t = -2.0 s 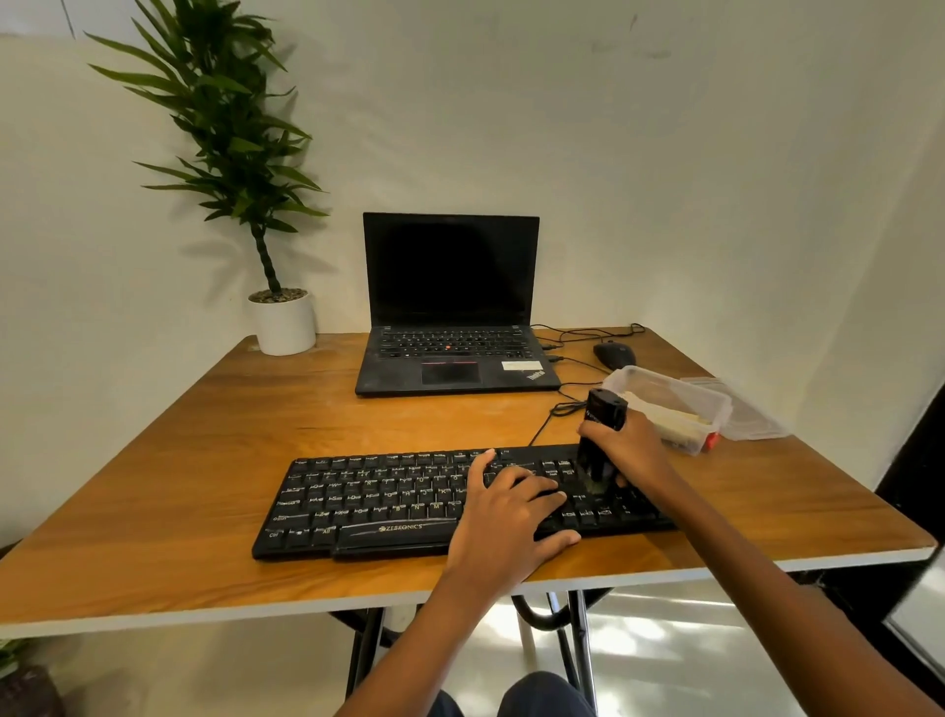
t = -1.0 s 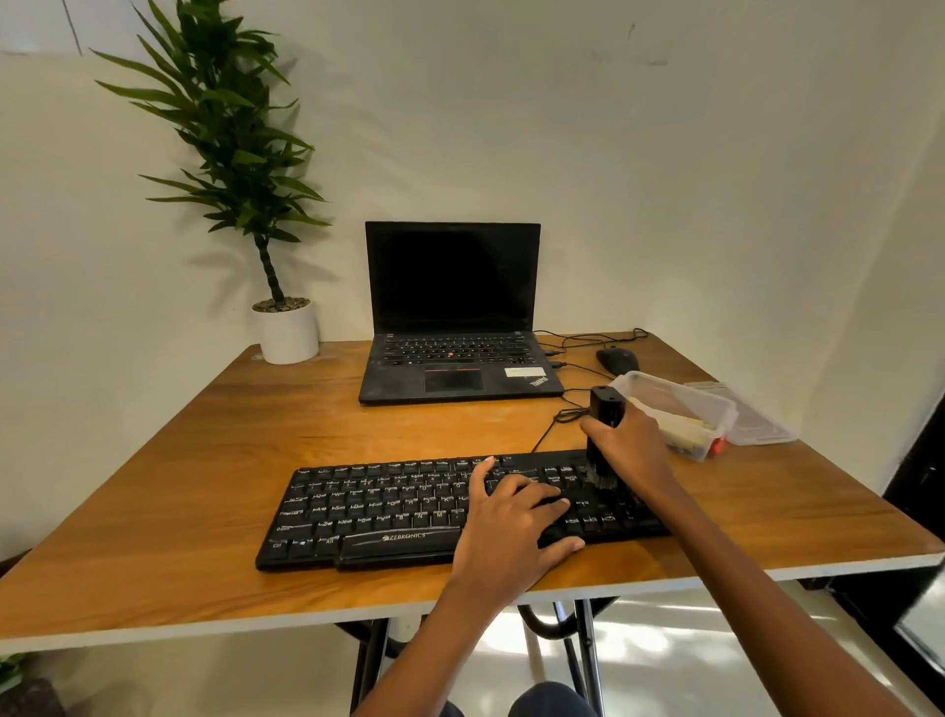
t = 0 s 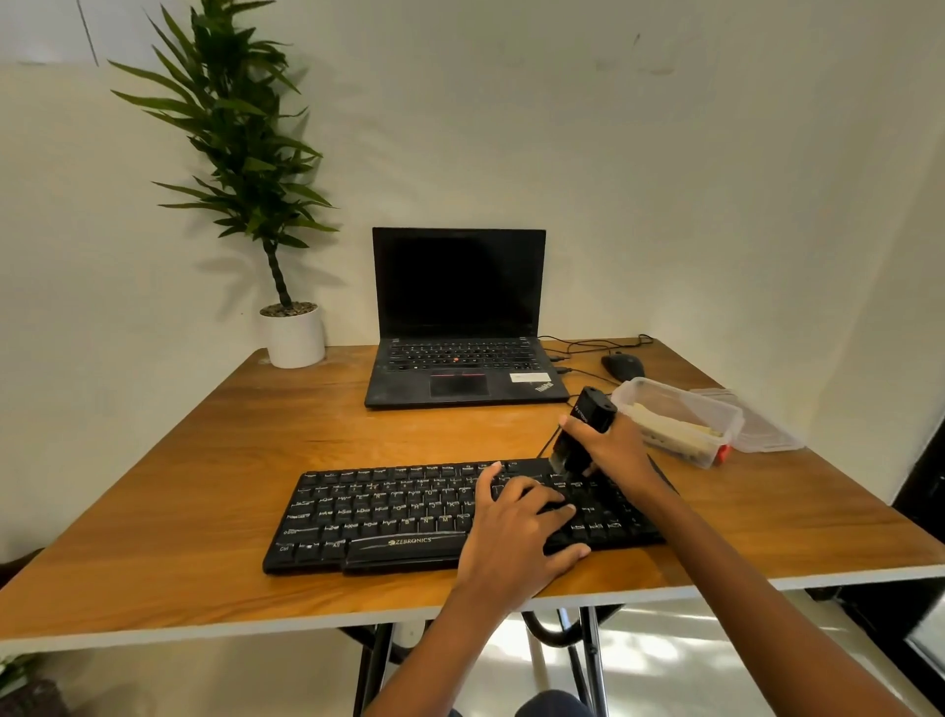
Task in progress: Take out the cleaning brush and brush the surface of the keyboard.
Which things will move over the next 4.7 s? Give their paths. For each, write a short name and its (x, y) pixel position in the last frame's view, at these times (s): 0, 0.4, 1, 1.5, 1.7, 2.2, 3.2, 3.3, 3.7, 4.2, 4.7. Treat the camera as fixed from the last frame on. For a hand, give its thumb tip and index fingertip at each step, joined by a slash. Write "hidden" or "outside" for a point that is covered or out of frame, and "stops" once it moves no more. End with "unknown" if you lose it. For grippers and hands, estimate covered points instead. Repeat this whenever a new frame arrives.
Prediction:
black cleaning brush: (582, 432) (580, 430) (574, 435) (578, 434) (582, 433) (584, 451) (589, 449) (586, 435) (567, 435) stops
right hand: (563, 414)/(570, 424) (557, 417)/(567, 425) (553, 421)/(562, 424) (558, 422)/(568, 428) (564, 419)/(573, 426) (560, 437)/(568, 442) (563, 430)/(572, 435) (564, 419)/(573, 422) (545, 419)/(551, 423) stops

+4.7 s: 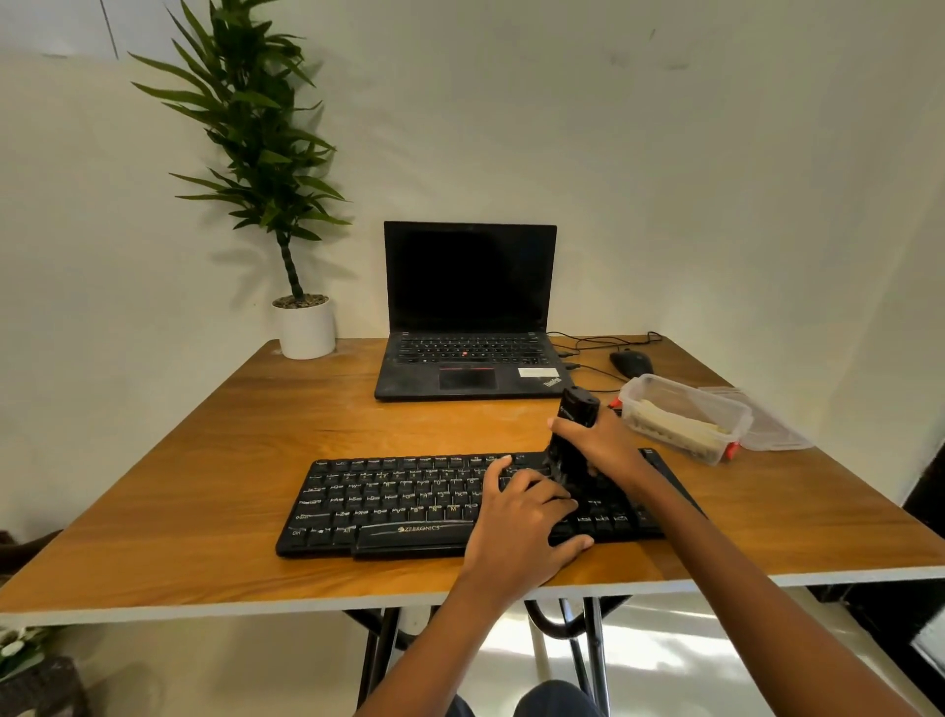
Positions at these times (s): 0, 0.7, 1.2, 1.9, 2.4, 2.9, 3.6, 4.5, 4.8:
black cleaning brush: (571, 433) (578, 432) (609, 434) (629, 440) (651, 494) (647, 470) (630, 440) (600, 457) (608, 460)
right hand: (547, 417)/(556, 420) (553, 418)/(564, 415) (586, 423)/(597, 426) (602, 422)/(614, 419) (620, 466)/(632, 462) (619, 444)/(633, 447) (610, 446)/(608, 425) (584, 468)/(589, 456) (583, 468)/(591, 461)

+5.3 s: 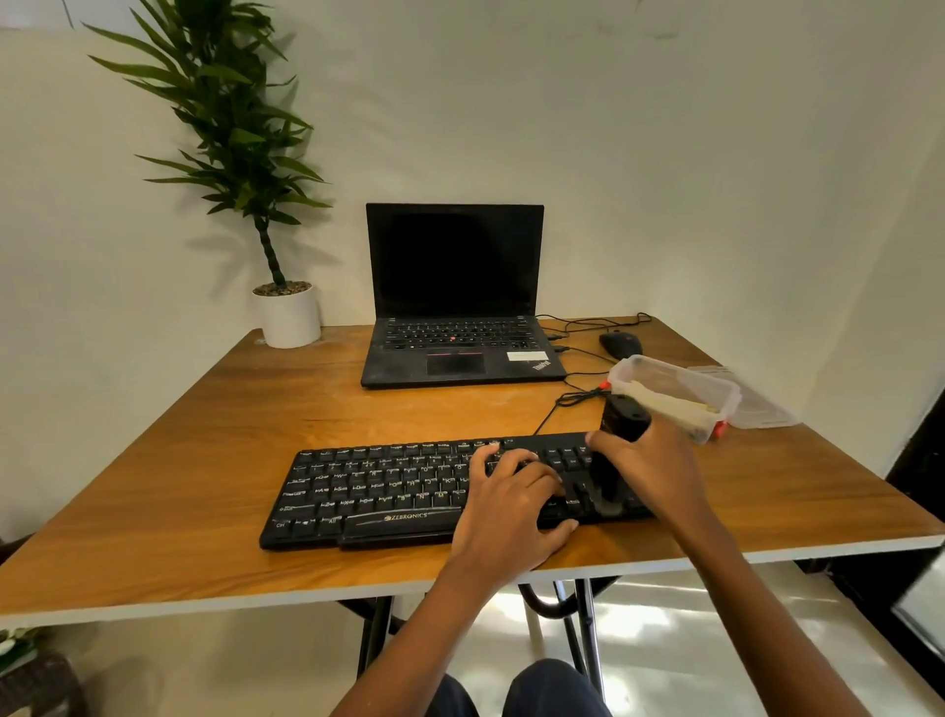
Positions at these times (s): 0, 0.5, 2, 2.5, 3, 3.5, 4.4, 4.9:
black cleaning brush: (616, 448) (612, 470) (639, 471) (673, 426) (597, 403) (523, 397) (510, 396) (503, 383)
left hand: (586, 520)/(567, 498) (585, 521)/(566, 500) (585, 522)/(562, 506) (575, 522)/(554, 494) (496, 501)/(470, 481) (509, 516)/(470, 488) stops
right hand: (584, 430)/(602, 435) (579, 442)/(593, 448) (612, 438)/(626, 438) (680, 396)/(666, 399) (586, 388)/(594, 380) (502, 397)/(513, 369) (485, 402)/(503, 368) (479, 396)/(497, 364)

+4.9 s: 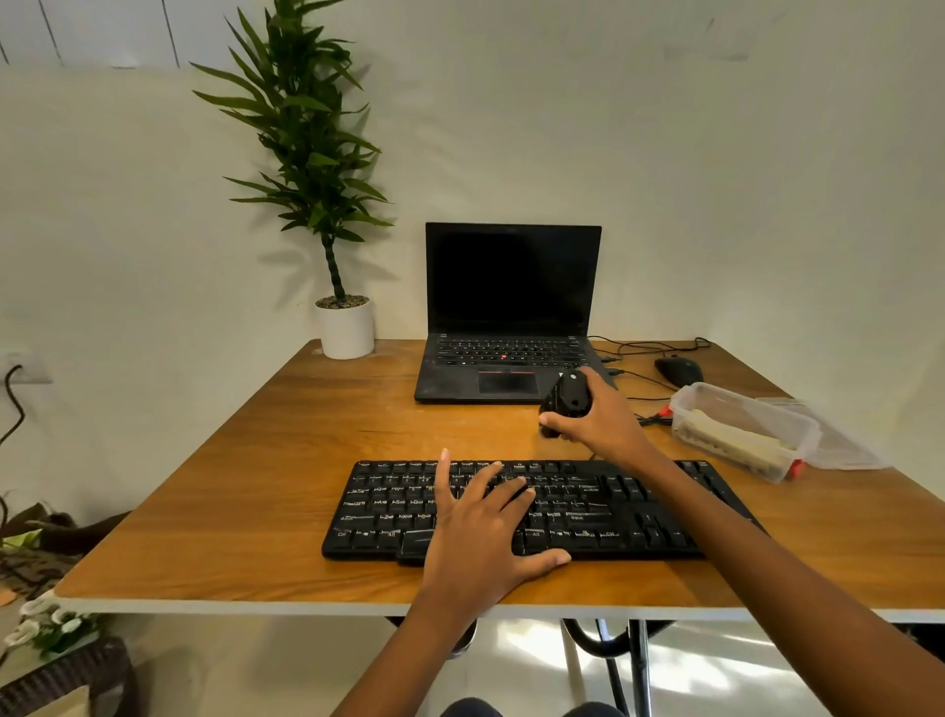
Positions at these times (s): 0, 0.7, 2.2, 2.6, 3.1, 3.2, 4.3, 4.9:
black cleaning brush: (564, 405) (553, 410) (561, 416) (532, 421) (527, 427) (533, 429) (536, 424) (541, 425)
right hand: (539, 418)/(557, 386) (527, 417)/(546, 390) (535, 411)/(550, 395) (507, 417)/(525, 388) (504, 418)/(523, 400) (510, 422)/(527, 407) (515, 414)/(530, 403) (518, 416)/(533, 406)

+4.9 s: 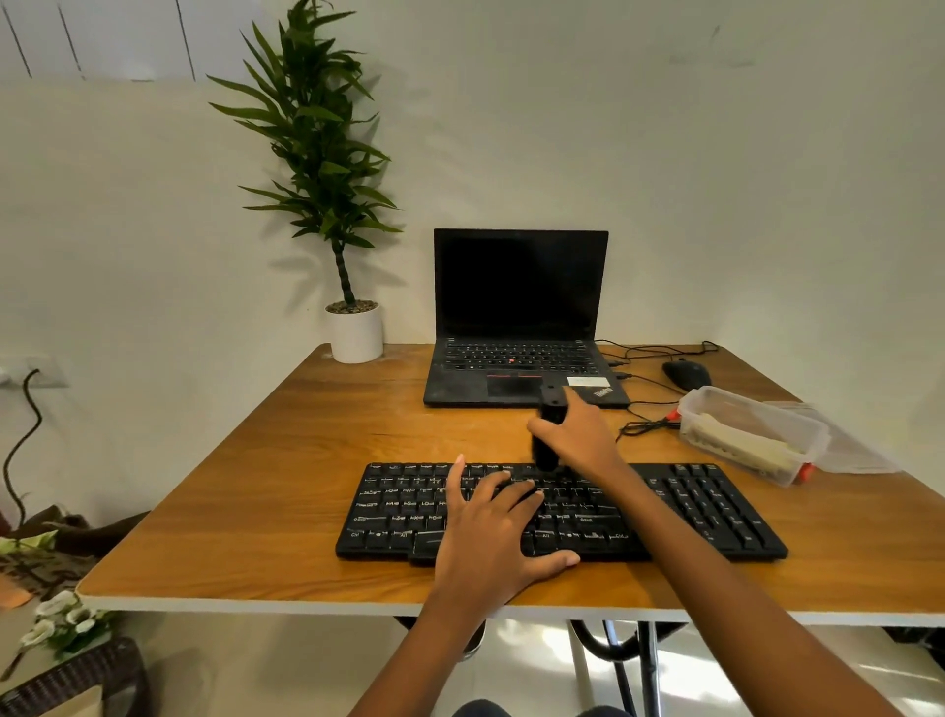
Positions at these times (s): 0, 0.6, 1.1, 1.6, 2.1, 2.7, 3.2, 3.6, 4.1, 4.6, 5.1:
black cleaning brush: (549, 427) (686, 415) (603, 410) (512, 427) (504, 427) (512, 426) (511, 431) (507, 428) (505, 427) (497, 427) (491, 432)
left hand: (580, 544)/(539, 513) (572, 530)/(545, 503) (363, 454)/(370, 441) (362, 464)/(382, 449) (361, 463)/(388, 453) stops
right hand: (526, 418)/(542, 409) (688, 390)/(682, 399) (593, 394)/(598, 388) (505, 446)/(503, 412) (498, 452)/(489, 416) (505, 450)/(498, 416) (499, 455)/(498, 421) (494, 450)/(496, 411) (493, 453)/(488, 414) (488, 452)/(482, 415) (483, 455)/(476, 420)

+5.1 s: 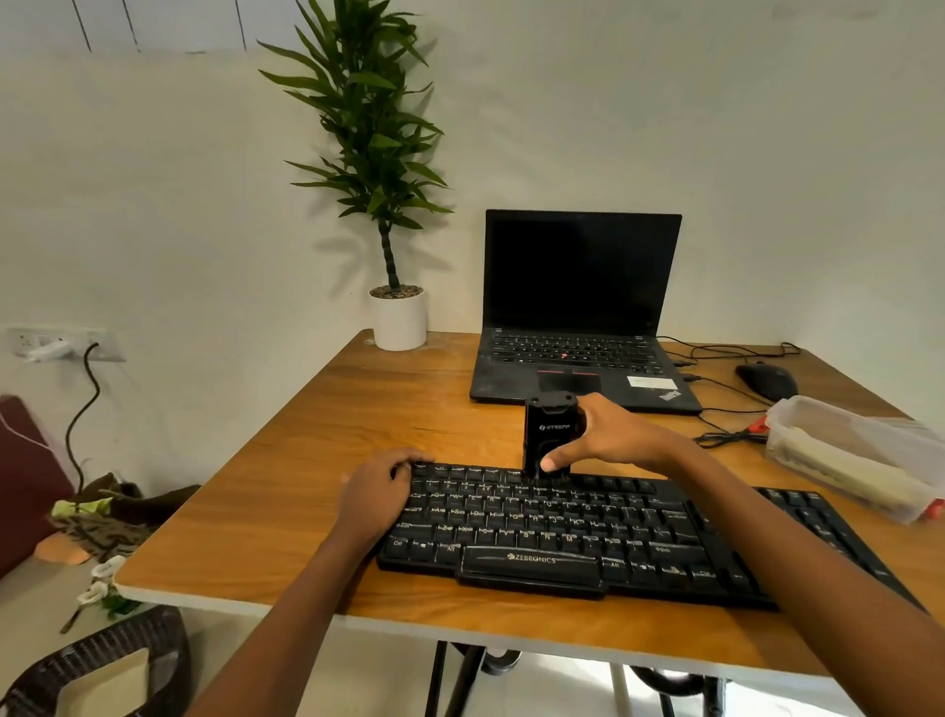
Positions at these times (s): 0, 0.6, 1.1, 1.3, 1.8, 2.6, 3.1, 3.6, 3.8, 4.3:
black cleaning brush: (551, 436) (536, 436) (537, 437) (533, 435) (518, 430) (523, 429) (585, 438) (530, 432) (577, 436) (524, 433)
right hand: (542, 462)/(533, 422) (528, 464)/(520, 424) (527, 465)/(520, 424) (520, 462)/(515, 420) (510, 456)/(502, 414) (509, 453)/(508, 409) (576, 467)/(565, 426) (517, 457)/(517, 415) (566, 461)/(559, 421) (506, 454)/(509, 412)

